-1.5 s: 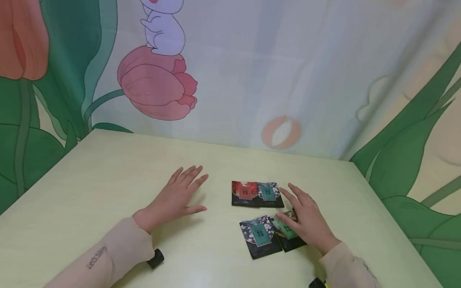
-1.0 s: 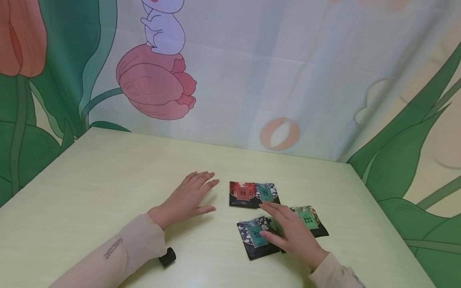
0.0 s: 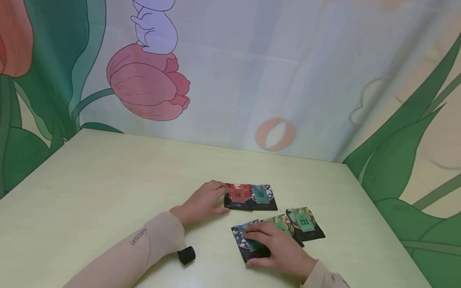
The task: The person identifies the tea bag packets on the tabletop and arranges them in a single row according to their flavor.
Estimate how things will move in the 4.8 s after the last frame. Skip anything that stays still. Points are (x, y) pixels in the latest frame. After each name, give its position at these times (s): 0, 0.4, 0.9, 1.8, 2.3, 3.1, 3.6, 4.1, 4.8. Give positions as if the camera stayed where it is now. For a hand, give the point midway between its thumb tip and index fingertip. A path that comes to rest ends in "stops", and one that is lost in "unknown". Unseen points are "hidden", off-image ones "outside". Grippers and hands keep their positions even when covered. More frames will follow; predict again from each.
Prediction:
red tea packet: (238, 197) (238, 197) (237, 197) (233, 200) (227, 203) (215, 210) (207, 215) (196, 220) (181, 227)
left hand: (231, 196) (236, 196) (235, 198) (231, 199) (224, 204) (212, 211) (204, 215) (194, 220) (178, 230)

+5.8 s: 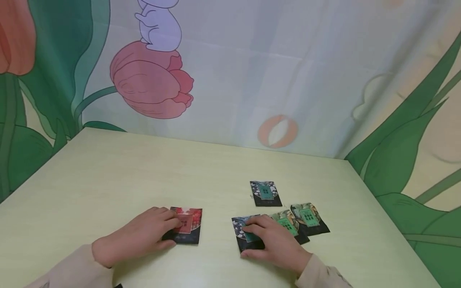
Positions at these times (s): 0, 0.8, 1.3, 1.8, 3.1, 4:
blue floral tea packet with teal label: (250, 234) (241, 230) (235, 228) (225, 227) (217, 227) (217, 228)
right hand: (240, 234) (230, 229) (224, 226) (216, 225) (216, 218) (254, 196)

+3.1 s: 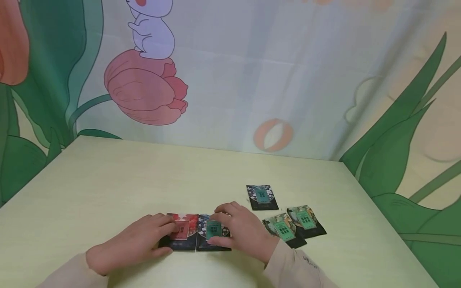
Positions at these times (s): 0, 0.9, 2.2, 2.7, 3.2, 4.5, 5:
blue floral tea packet with teal label: (262, 198) (262, 198) (259, 198) (253, 199) (247, 203) (244, 218) (244, 224)
right hand: (212, 223) (251, 199) (256, 197) (250, 199) (245, 203) (241, 217) (242, 223)

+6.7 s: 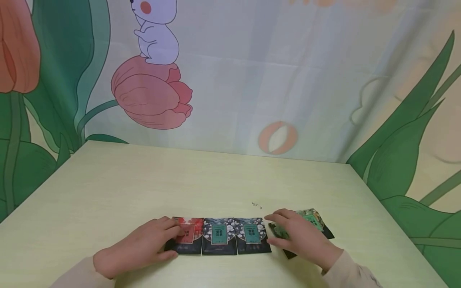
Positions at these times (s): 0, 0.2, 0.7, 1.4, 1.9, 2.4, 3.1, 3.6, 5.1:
green tea packet: (291, 236) (291, 236) (291, 236) (288, 236) (285, 235) stops
right hand: (263, 222) (270, 225) (284, 238) (279, 235) (276, 234) (274, 232) (273, 232) (274, 230) (296, 221)

